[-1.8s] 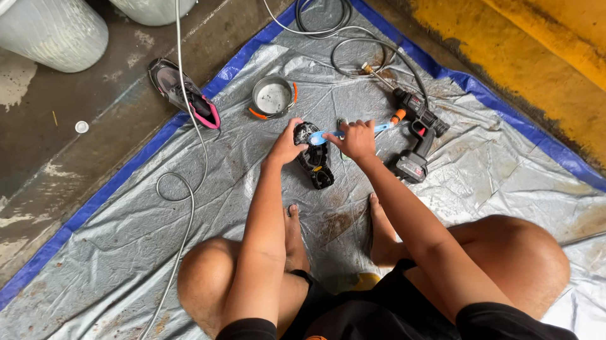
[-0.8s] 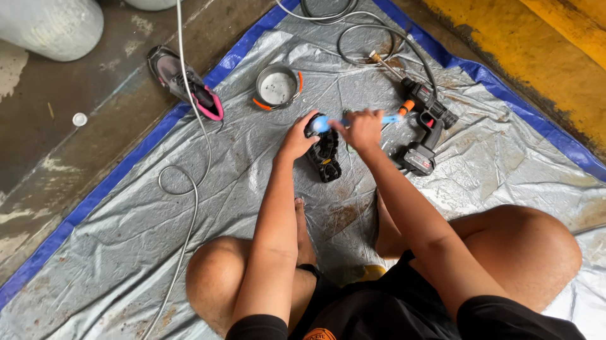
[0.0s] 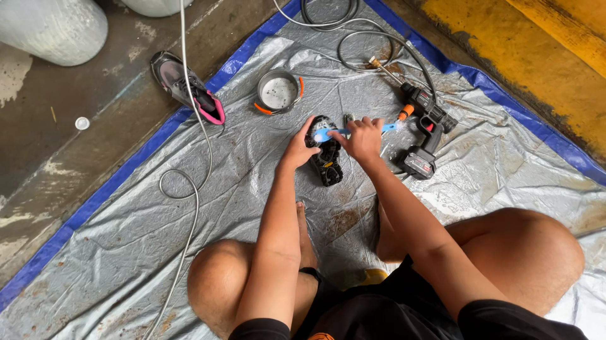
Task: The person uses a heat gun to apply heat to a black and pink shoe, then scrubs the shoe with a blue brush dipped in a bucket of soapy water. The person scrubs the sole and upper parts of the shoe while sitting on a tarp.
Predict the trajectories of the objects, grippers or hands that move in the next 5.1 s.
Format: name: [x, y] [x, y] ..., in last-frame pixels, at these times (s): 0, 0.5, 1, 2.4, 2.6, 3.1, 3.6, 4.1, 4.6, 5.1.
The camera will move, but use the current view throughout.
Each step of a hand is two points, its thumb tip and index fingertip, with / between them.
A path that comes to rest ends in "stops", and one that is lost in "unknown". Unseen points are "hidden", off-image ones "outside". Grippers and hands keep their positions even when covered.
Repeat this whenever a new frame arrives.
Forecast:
black-soled soapy shoe: [324, 152] [323, 150] [323, 152] [320, 159] [324, 158] [326, 158] [338, 163] stops
blue scrub brush: [354, 131] [370, 128] [362, 129] [349, 140] [355, 144] [363, 146] [371, 118] [364, 113] [375, 114] [367, 115]
left hand: [322, 150]/[314, 113] [320, 150]/[311, 114] [319, 151]/[310, 114] [324, 147]/[319, 127] [328, 147]/[321, 128] [332, 149]/[327, 127] [349, 148]/[340, 135] [350, 152]/[339, 143] [348, 147]/[336, 130] [345, 144]/[337, 128]
right hand: [329, 133]/[350, 132] [340, 125]/[362, 132] [334, 129]/[355, 134] [334, 133]/[346, 148] [340, 135]/[351, 152] [350, 136]/[356, 147] [336, 129]/[363, 129] [330, 136]/[357, 123] [341, 127]/[365, 122] [335, 134]/[359, 125]

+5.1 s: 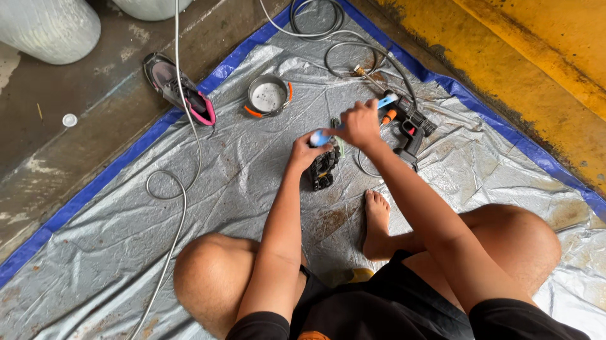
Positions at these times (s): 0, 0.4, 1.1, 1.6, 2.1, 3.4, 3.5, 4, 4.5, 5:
black-soled soapy shoe: [323, 163] [324, 163] [326, 163] [327, 165] [328, 165] [309, 161] [308, 162] [310, 159] [311, 167] [311, 169]
blue scrub brush: [353, 119] [360, 121] [360, 114] [353, 105] [347, 107] [341, 155] [340, 161] [344, 156] [350, 138] [348, 143]
left hand: [333, 146]/[325, 132] [333, 144]/[325, 129] [337, 145]/[328, 136] [336, 149]/[324, 137] [337, 147]/[327, 137] [311, 154]/[297, 136] [310, 154]/[296, 136] [317, 155]/[300, 139] [316, 151]/[299, 137] [312, 151]/[292, 132]
right hand: [324, 136]/[346, 129] [329, 134]/[353, 129] [329, 127]/[354, 122] [323, 128]/[346, 116] [326, 123]/[342, 118] [322, 144]/[331, 158] [325, 150]/[333, 164] [332, 146]/[338, 159] [323, 140]/[341, 140] [323, 146]/[340, 144]

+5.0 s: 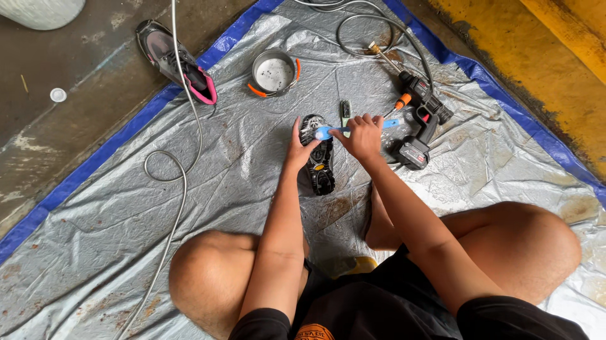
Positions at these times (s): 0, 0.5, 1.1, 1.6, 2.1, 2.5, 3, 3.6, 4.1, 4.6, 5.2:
black-soled soapy shoe: [317, 155] [315, 154] [309, 151] [312, 153] [322, 155] [321, 156] [324, 157] [328, 159] stops
blue scrub brush: [358, 128] [363, 126] [308, 87] [308, 90] [344, 137] [350, 144] [364, 131] [355, 131] [367, 128] stops
left hand: [320, 136]/[298, 115] [317, 139]/[297, 120] [305, 130]/[287, 124] [309, 135]/[290, 129] [330, 149]/[307, 129] [324, 149]/[301, 125] [326, 152]/[306, 128] [334, 154]/[316, 128] stops
right hand: [331, 132]/[350, 129] [334, 124]/[354, 130] [300, 88]/[286, 81] [297, 89]/[294, 82] [331, 136]/[317, 134] [336, 145]/[325, 142] [344, 139]/[340, 137] [323, 144]/[343, 144] [332, 136]/[360, 138] [337, 135]/[364, 137] [337, 133]/[362, 135]

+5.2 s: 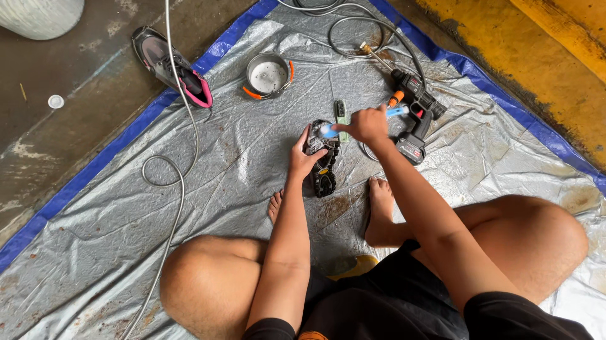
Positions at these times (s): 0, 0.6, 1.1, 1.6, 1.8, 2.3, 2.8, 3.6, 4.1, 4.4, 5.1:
blue scrub brush: [364, 121] [340, 137] [362, 135] [358, 136] [351, 137] [375, 126] [362, 134] [356, 133] [368, 137] [356, 137] [356, 141]
left hand: [327, 149]/[310, 124] [329, 154]/[324, 147] [326, 154]/[312, 126] [328, 155]/[313, 128] [332, 157]/[317, 129] [328, 152]/[312, 128] [322, 152]/[313, 118] [323, 155]/[316, 123] [316, 151]/[309, 126] stops
right hand: [331, 129]/[356, 131] [315, 141]/[329, 135] [335, 135]/[353, 132] [331, 138]/[348, 135] [325, 140]/[341, 139] [340, 134]/[365, 135] [334, 134]/[352, 134] [327, 134]/[349, 140] [340, 135]/[360, 137] [329, 137]/[349, 138] [327, 142]/[346, 145]

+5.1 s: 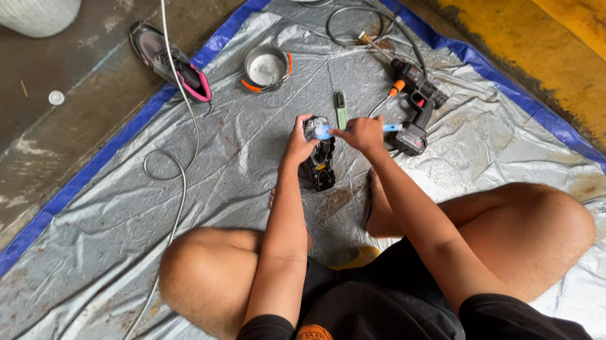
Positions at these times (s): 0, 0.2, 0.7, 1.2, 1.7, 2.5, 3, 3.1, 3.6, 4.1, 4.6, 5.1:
blue scrub brush: [358, 130] [371, 133] [362, 132] [350, 133] [373, 139] [362, 136] [356, 118] [359, 113] [358, 120] [356, 132] [337, 134] [343, 131]
left hand: [319, 141]/[312, 116] [317, 140]/[308, 114] [316, 140]/[306, 113] [322, 148]/[309, 112] [318, 147]/[300, 113] [316, 149]/[301, 115] [317, 151]/[302, 119] [315, 151]/[302, 119] [316, 149]/[301, 118] [316, 149]/[299, 120] [319, 153]/[303, 125] [318, 152]/[302, 126]
right hand: [328, 132]/[348, 135] [345, 134]/[365, 136] [335, 127]/[353, 131] [323, 131]/[337, 135] [341, 136]/[359, 144] [334, 142]/[353, 142] [325, 133]/[348, 126] [328, 121]/[350, 118] [330, 134]/[349, 128] [342, 134]/[330, 131] [323, 139]/[323, 140] [320, 141]/[327, 135]

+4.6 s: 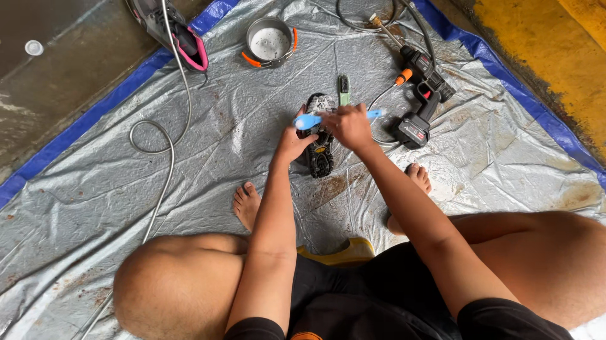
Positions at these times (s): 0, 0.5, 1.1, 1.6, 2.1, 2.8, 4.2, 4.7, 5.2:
black-soled soapy shoe: [320, 136] [317, 134] [317, 134] [318, 135] [320, 134] [315, 135] [311, 136] [306, 136] [306, 137]
blue scrub brush: [338, 117] [344, 114] [361, 108] [349, 115] [340, 119] [359, 109] [345, 124] [353, 120] [347, 122]
left hand: [317, 136]/[304, 105] [316, 134]/[302, 106] [319, 132]/[303, 106] [318, 135]/[303, 107] [321, 137]/[306, 108] [312, 133]/[295, 109] [314, 132]/[289, 98] [308, 132]/[282, 101] [307, 132]/[279, 106]
right hand: [323, 121]/[323, 123] [320, 122]/[327, 117] [331, 116]/[348, 110] [318, 121]/[332, 121] [312, 125]/[333, 129] [326, 114]/[353, 118] [315, 126]/[337, 130] [323, 124]/[344, 122] [320, 118]/[339, 120]

